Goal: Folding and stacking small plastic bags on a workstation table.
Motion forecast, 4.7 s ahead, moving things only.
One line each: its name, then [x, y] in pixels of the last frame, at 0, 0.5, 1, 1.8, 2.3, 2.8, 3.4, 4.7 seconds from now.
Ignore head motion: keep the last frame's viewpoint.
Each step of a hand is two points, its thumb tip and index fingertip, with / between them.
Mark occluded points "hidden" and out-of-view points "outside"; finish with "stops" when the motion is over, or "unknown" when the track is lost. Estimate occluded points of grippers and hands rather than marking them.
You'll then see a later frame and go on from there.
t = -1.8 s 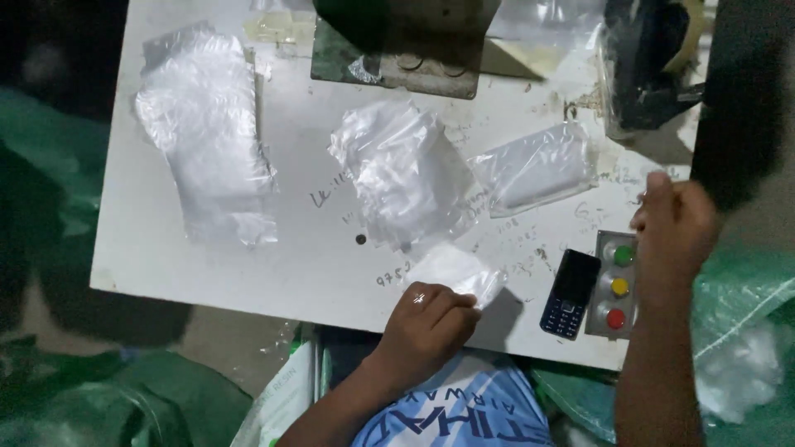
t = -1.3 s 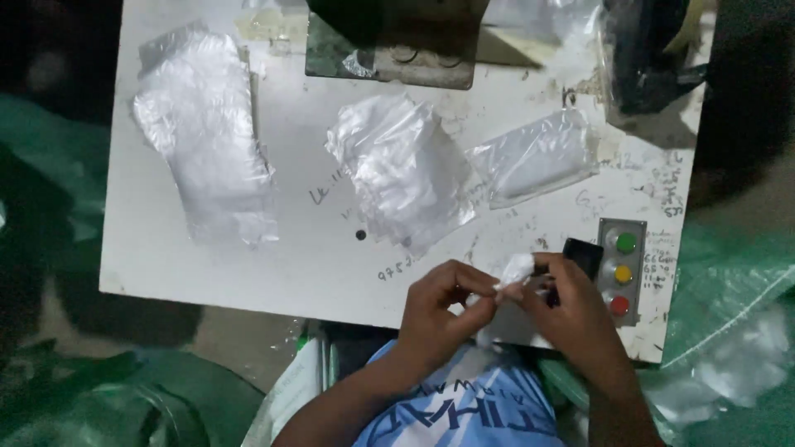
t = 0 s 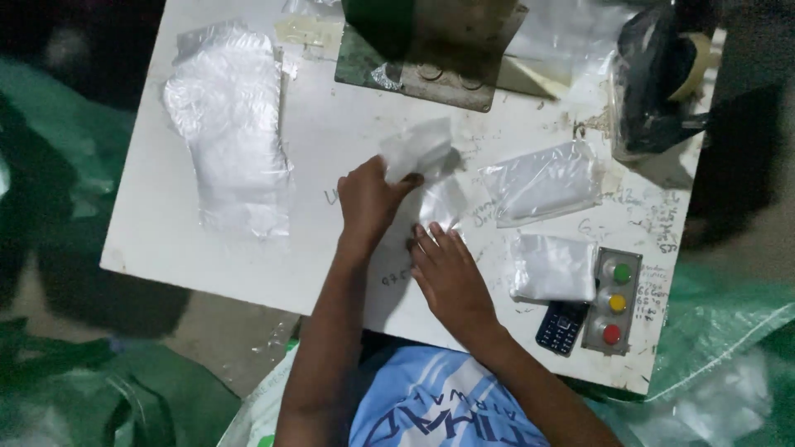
stack of small clear plastic bags: [425, 168] [461, 225] [483, 280] [423, 332] [477, 277] [522, 279] [477, 301] [419, 278]
left hand: [424, 180]/[391, 176] [457, 260]/[419, 202] [433, 306]/[426, 254] [435, 349]/[400, 353] [462, 320]/[444, 304] [488, 324]/[451, 262] [328, 247]/[324, 248] [370, 261]/[375, 269]
right hand: [412, 273]/[414, 245] [482, 292]/[490, 255] [457, 322]/[457, 287] [452, 353]/[429, 349] [497, 286]/[493, 276] [511, 314]/[529, 300] [470, 308]/[469, 294] [420, 277]/[419, 280]

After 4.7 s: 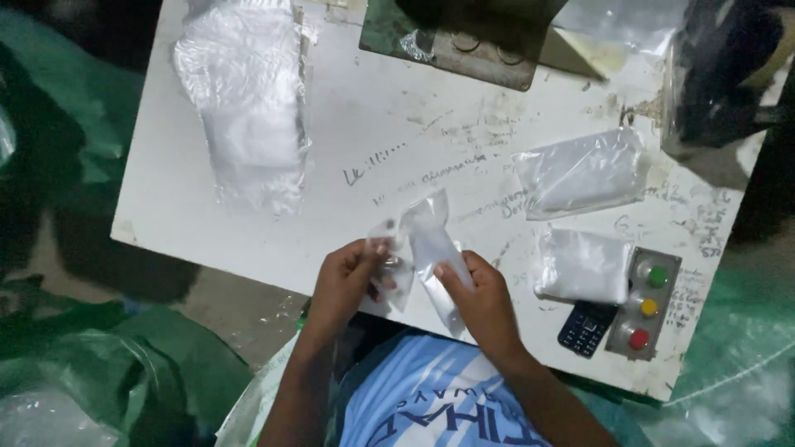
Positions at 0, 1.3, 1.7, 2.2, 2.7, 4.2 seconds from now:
stack of small clear plastic bags: [441, 271] [469, 254] [473, 243] [471, 208] [465, 234] [482, 304]
single clear plastic bag: [397, 248] [440, 221] [460, 236] [471, 208] [465, 234] [482, 304]
left hand: [388, 248]/[393, 257] [477, 252]/[472, 250] [495, 255]/[494, 243] [465, 236]/[465, 203] [457, 220]/[453, 204] [487, 278]/[476, 269]
right hand: [442, 269]/[439, 272] [475, 257]/[480, 226] [500, 252]/[485, 260] [483, 223]/[497, 205] [470, 255]/[476, 209] [500, 289]/[501, 277]

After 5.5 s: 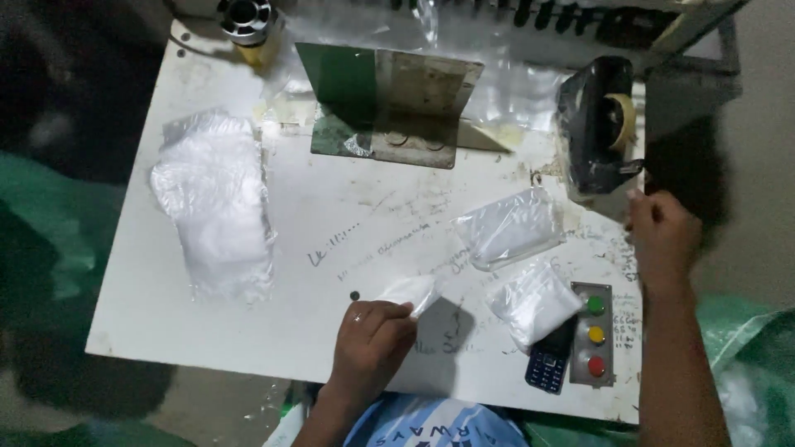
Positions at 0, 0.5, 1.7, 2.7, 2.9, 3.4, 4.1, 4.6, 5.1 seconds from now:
stack of small clear plastic bags: [407, 299] [448, 298] [654, 288] hidden hidden hidden hidden hidden hidden
single clear plastic bag: [407, 299] [448, 298] hidden hidden hidden hidden hidden hidden hidden
stack of small clear plastic bags: [288, 68] [288, 68] [288, 68] [314, 25] [229, 11] [403, 262] [377, 250] stops
stack of small clear plastic bags: [512, 89] [512, 89] [512, 89] [483, 65] [518, 98] [536, 258] [471, 324] [439, 383] [432, 375]
left hand: [415, 321]/[408, 322] [465, 335]/[468, 333] [430, 288]/[424, 288] [304, 49]/[298, 57] [243, 20]/[210, 28] [408, 252]/[365, 189] [479, 332]/[456, 329] [428, 399]/[391, 423] [428, 382]/[415, 353]
right hand: [630, 196]/[630, 213] [482, 321]/[490, 342] [692, 329]/[725, 319] [494, 89]/[498, 78] [531, 137]/[553, 121] [526, 295]/[551, 273] [502, 302]/[494, 287] [483, 368]/[483, 343] [474, 376]/[434, 356]

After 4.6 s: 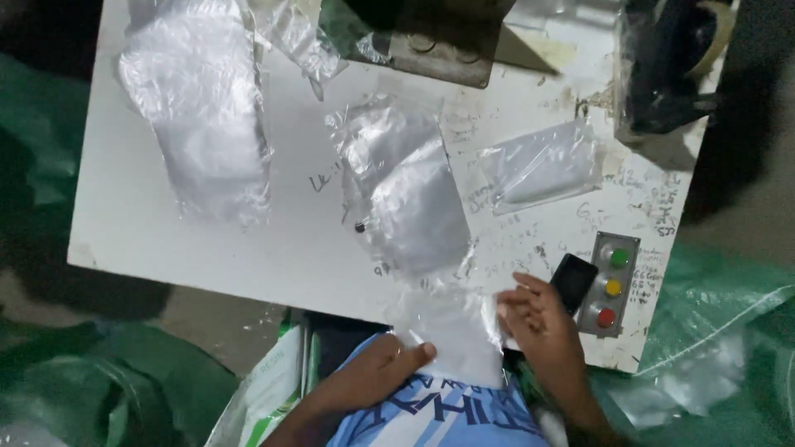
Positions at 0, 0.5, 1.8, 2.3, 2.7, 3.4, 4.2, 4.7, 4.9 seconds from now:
stack of small clear plastic bags: [450, 335] [440, 328] [436, 376] [488, 301] [418, 304] [463, 296] [480, 251] [483, 271] [485, 270]
single clear plastic bag: hidden hidden [241, 136] [301, 184] [417, 243] [438, 262] [476, 254] [479, 274] [481, 273]
crinkled transparent plastic bag: hidden hidden hidden hidden hidden hidden hidden [549, 180] [527, 144]
left hand: [436, 349]/[394, 370] [437, 334]/[424, 301] [223, 152]/[230, 166] [317, 214]/[317, 214] [382, 247]/[392, 268] [447, 283]/[445, 273] [468, 270]/[470, 262] [465, 276]/[459, 265] [475, 274]/[467, 277]
right hand: [494, 322]/[495, 296] [491, 335]/[445, 306] [457, 375]/[464, 341] [486, 290]/[492, 276] [427, 282]/[432, 265] [453, 293]/[455, 255] [519, 278]/[521, 255] [570, 217]/[590, 188] [527, 217]/[582, 164]

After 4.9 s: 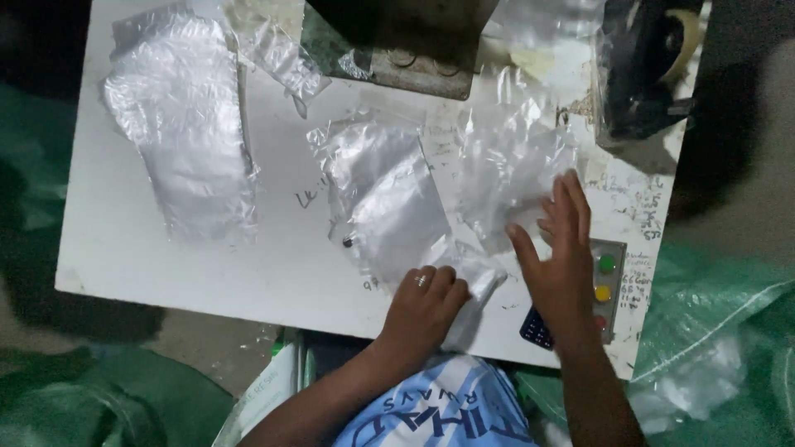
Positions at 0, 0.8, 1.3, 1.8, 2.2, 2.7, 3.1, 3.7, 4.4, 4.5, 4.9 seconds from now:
stack of small clear plastic bags: [385, 199] [385, 199] [385, 199] [385, 199] [385, 199] [385, 199] [385, 199] [395, 218] [458, 331] [451, 365] [456, 344]
stack of small clear plastic bags: [470, 286] [452, 322] [448, 325] [458, 329] [470, 282] [477, 273] [505, 272] [733, 373] hidden hidden hidden
single clear plastic bag: [470, 286] [452, 322] [448, 325] [458, 329] [470, 282] [477, 273] [505, 272] [733, 373] hidden hidden hidden
crinkled transparent plastic bag: [509, 155] [488, 162] [488, 162] [488, 162] [488, 162] [488, 162] [488, 162] [488, 162] [538, 211] hidden hidden
left hand: [464, 287]/[456, 291] [450, 307]/[446, 290] [443, 300]/[439, 291] [449, 307]/[441, 307] [466, 311]/[460, 308] [491, 314]/[495, 316] [512, 313]/[509, 309] [379, 191]/[310, 164] [441, 414]/[434, 381] [432, 414]/[441, 396] [449, 391]/[428, 351]
right hand: [510, 230]/[559, 176] [458, 324]/[484, 261] [463, 306]/[466, 301] [473, 312]/[468, 299] [707, 90]/[706, 105] [651, 183]/[642, 202] [538, 307]/[532, 317] [709, 345]/[734, 350] [523, 258]/[516, 240] [472, 333]/[475, 308] [466, 371]/[479, 345]

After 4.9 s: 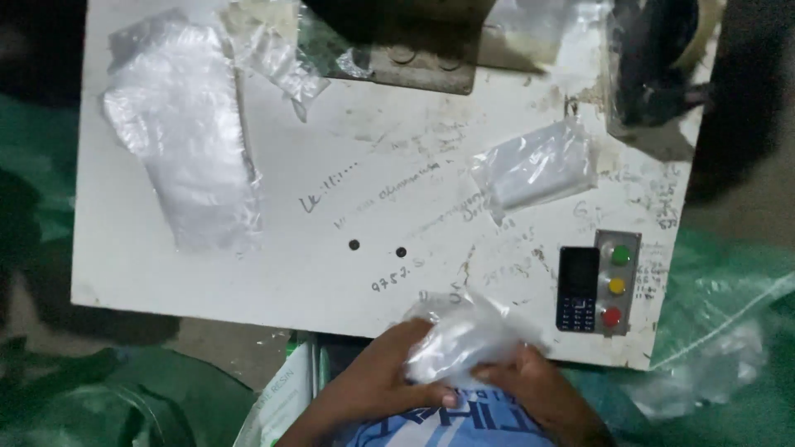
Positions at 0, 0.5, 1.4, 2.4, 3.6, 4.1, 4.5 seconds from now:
stack of small clear plastic bags: [462, 341] [473, 301] [438, 316] [432, 294] [420, 264] [449, 273] [436, 293]
single clear plastic bag: hidden hidden [209, 163] [412, 279] [417, 261] [447, 274] [435, 294]
left hand: [455, 390]/[434, 349] [441, 315]/[409, 271] [191, 189]/[203, 209] [381, 283]/[382, 297] [457, 304]/[456, 297] [436, 290]/[432, 278] [431, 280]/[423, 258]
right hand: [473, 367]/[486, 339] [468, 312]/[466, 298] [437, 324]/[437, 318] [424, 300]/[422, 279] [464, 310]/[452, 288] [481, 268]/[484, 250] [451, 277]/[449, 265]

